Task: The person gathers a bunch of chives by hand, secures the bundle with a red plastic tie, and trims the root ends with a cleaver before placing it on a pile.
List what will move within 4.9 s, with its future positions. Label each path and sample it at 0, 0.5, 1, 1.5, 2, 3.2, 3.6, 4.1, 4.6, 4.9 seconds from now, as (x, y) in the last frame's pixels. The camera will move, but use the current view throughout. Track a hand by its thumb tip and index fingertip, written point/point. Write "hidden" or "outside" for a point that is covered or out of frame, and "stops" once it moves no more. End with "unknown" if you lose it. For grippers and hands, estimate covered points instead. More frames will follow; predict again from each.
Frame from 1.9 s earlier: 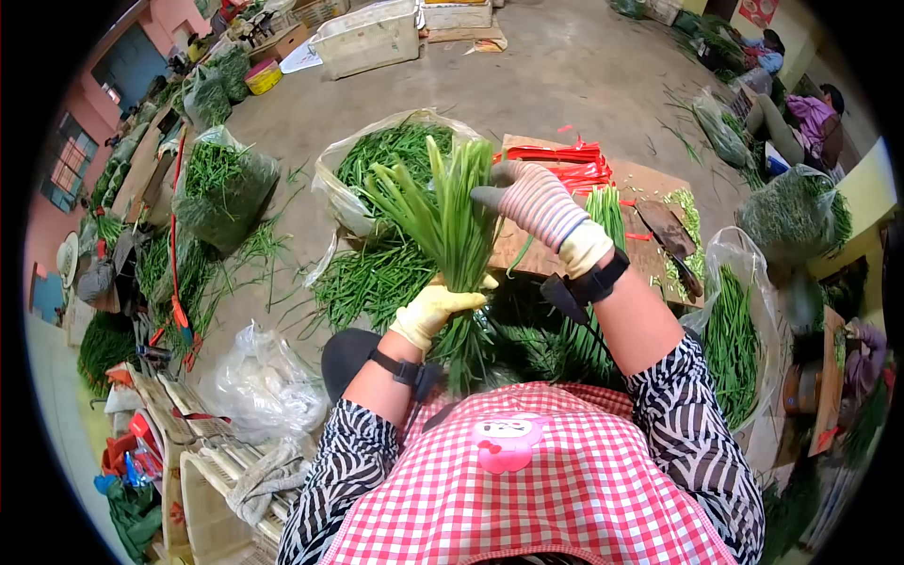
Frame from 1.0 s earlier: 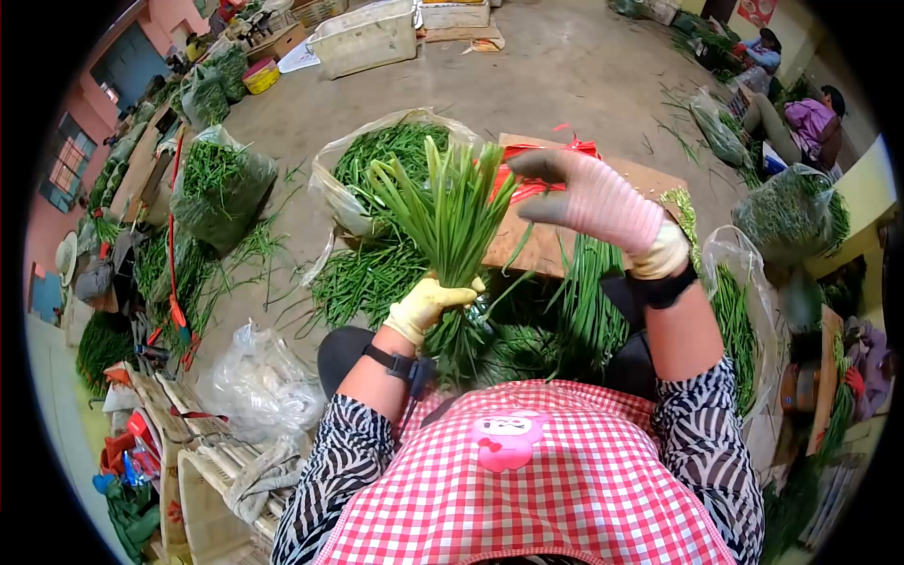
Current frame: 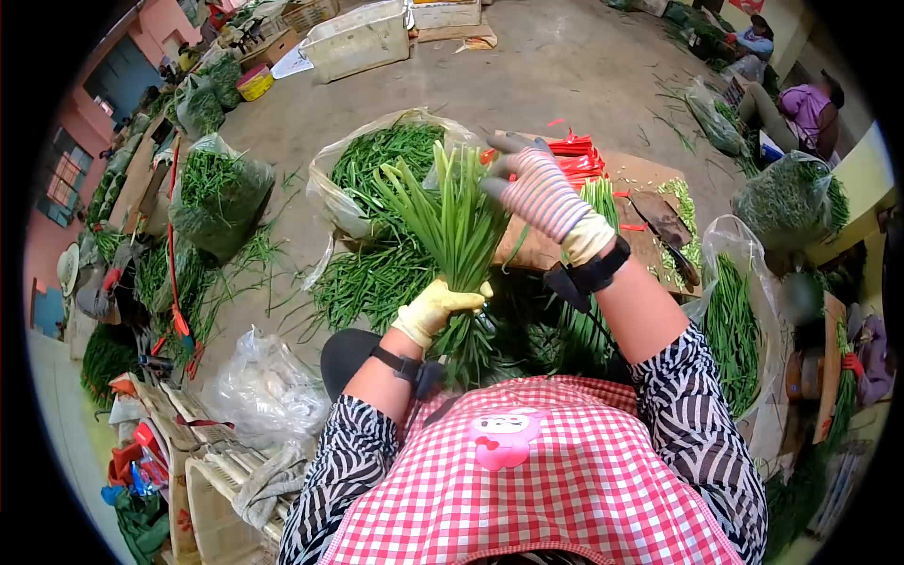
left hand: (482, 300)/(488, 291) (478, 291)/(481, 279) (480, 312)/(497, 284) (481, 292)/(483, 282) (484, 294)/(486, 279) (479, 284)/(478, 267) (484, 290)/(487, 276) (484, 298)/(490, 282) (467, 304)/(484, 269) (467, 310)/(491, 272)
right hand: (484, 184)/(493, 171) (564, 225)/(535, 194) (511, 178)/(509, 166) (534, 198)/(539, 170) (522, 185)/(519, 165) (604, 161)/(590, 136) (516, 180)/(529, 179) (605, 105)/(597, 89) (550, 198)/(541, 151) (500, 238)/(495, 237)

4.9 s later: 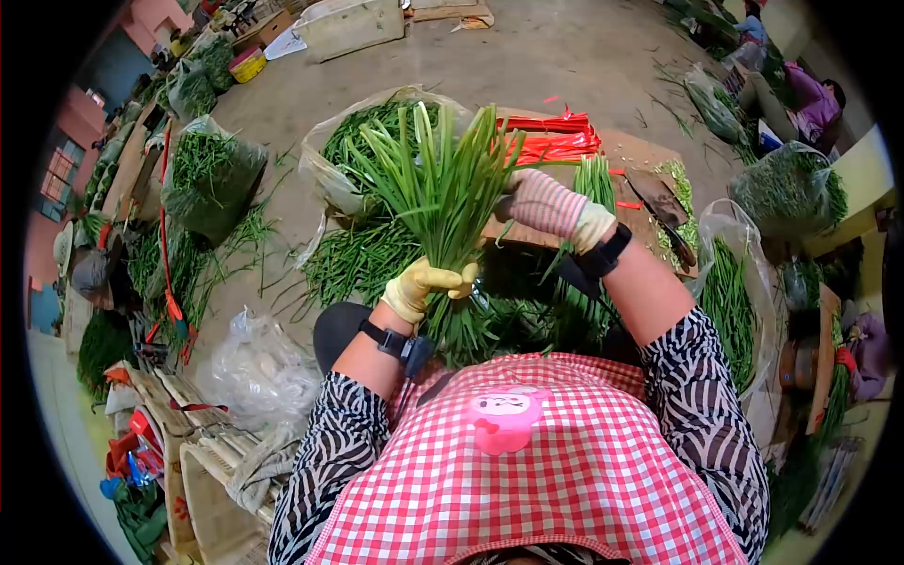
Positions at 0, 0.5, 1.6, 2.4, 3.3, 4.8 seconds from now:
bunch of green chives: (446, 229) (437, 221) (442, 223) (486, 193) (451, 234) (469, 284)
left hand: (457, 282)/(483, 244) (462, 271)/(472, 258) (471, 252)/(473, 243) (515, 238)/(517, 208) (432, 193)/(441, 160) (457, 212)/(470, 185)
right hand: (493, 210)/(488, 209) (515, 138)/(512, 130) (478, 205)/(480, 203) (456, 213)/(478, 178) (471, 272)/(472, 211) (437, 195)/(436, 179)

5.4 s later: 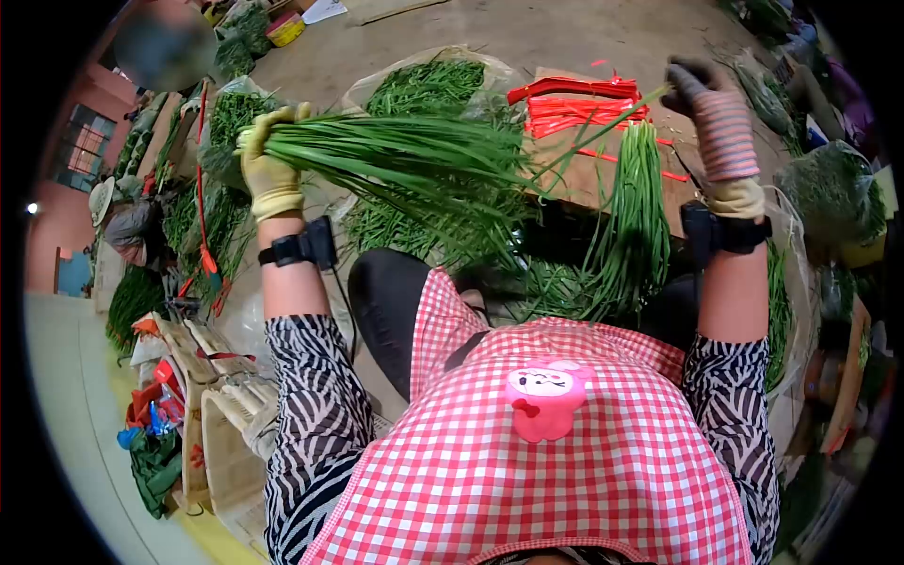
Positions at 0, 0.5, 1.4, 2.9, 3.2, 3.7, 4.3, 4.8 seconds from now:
bunch of green chives: (388, 158) (262, 144) (263, 161) (410, 125) (416, 127) (322, 76) (670, 195) (625, 220)
left hand: (256, 121)/(275, 113) (154, 201)/(161, 185) (158, 215)/(167, 194) (266, 107)/(274, 101) (257, 114)/(266, 112) (273, 20)/(272, 11) (626, 68)/(614, 53) (612, 141)/(614, 133)
right hand: (673, 69)/(668, 60) (571, 139)/(572, 121) (650, 114)/(638, 121) (435, 141)/(423, 128) (453, 149)/(432, 136) (540, 77)/(540, 65) (678, 139)/(665, 137) (638, 156)/(651, 163)

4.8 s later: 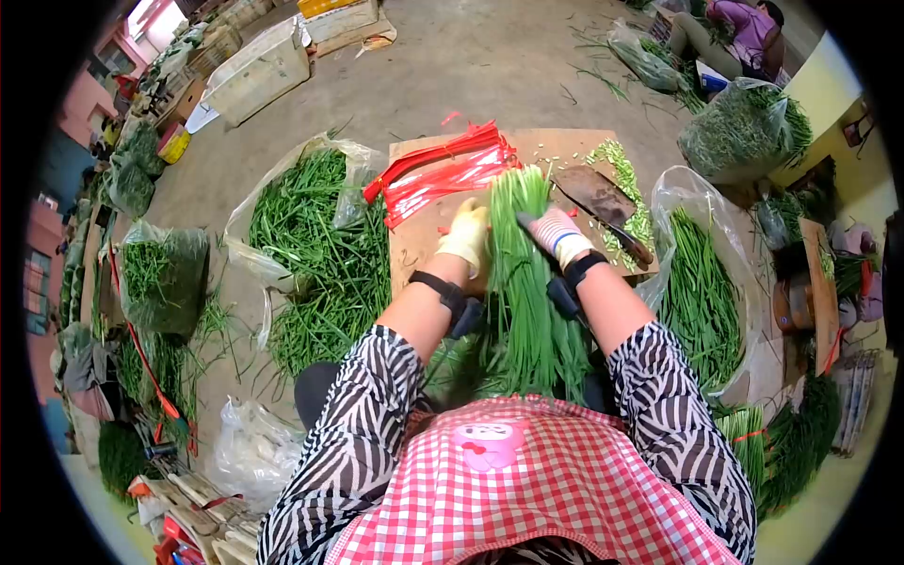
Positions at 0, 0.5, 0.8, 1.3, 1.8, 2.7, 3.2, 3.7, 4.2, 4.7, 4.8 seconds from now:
bunch of green chives: hidden hidden (711, 301) (711, 301) (711, 301) (693, 264) (683, 262) (703, 255) (729, 242) (743, 241) (748, 239)
left hand: (487, 204)/(488, 191) (516, 220)/(500, 194) (525, 242)/(528, 215) (536, 340)/(518, 335) (548, 281)/(548, 279) (621, 258)/(631, 252) (600, 254)/(607, 247) (629, 243)/(632, 240) (696, 222)/(691, 217) (685, 219)/(678, 215) (694, 217)/(680, 191)
right hand: (516, 214)/(534, 210) (520, 221)/(544, 219) (584, 223)/(588, 228) (699, 300)/(698, 291) (706, 245)/(715, 245) (672, 212)/(681, 218) (667, 223)/(673, 221) (683, 213)/(689, 216) (706, 221)/(708, 220) (726, 221)/(720, 218) (732, 221)/(726, 216)

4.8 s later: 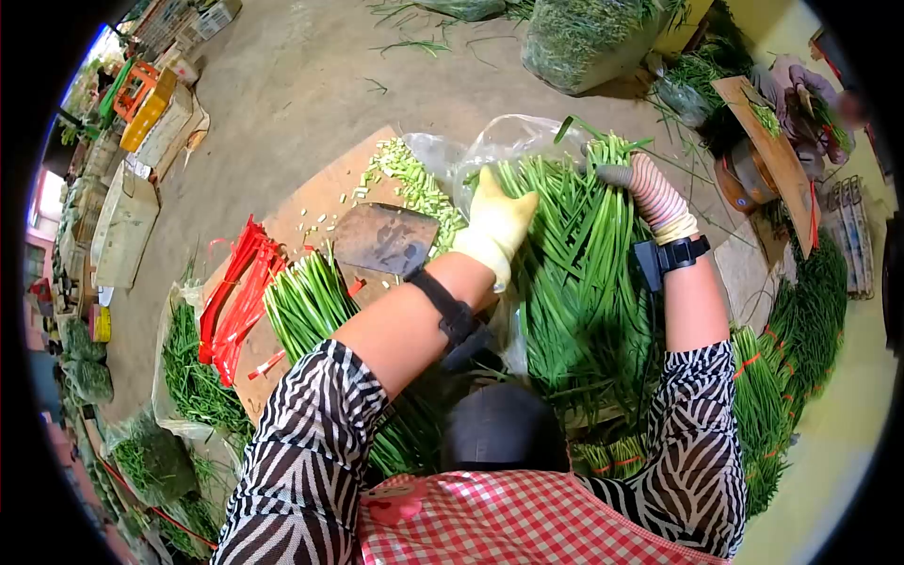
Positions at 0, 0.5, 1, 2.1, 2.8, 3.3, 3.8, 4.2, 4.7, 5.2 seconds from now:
bunch of green chives: (605, 247) (594, 255) (596, 261) hidden outside (328, 505) (258, 548) outside (207, 559) (212, 546)
left hand: (532, 190)/(498, 158) (568, 194)/(565, 188) (558, 254)/(578, 231) unknown
right hand: (598, 168)/(588, 158) (592, 184)/(590, 175) (610, 209)/(606, 176) unknown

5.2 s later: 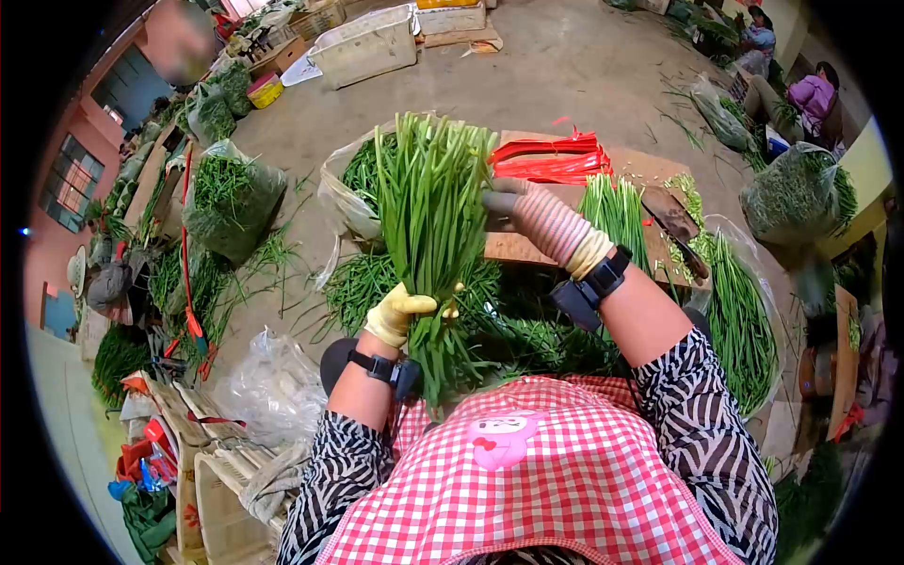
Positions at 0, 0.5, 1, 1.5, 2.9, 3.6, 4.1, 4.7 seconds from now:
right hand: (486, 193)/(482, 200) (603, 117)/(580, 114) (486, 201)/(509, 179) (498, 196)/(513, 195) (525, 163)/(528, 160) (526, 177)/(530, 155) (578, 177)/(569, 173) (519, 226)/(514, 234)

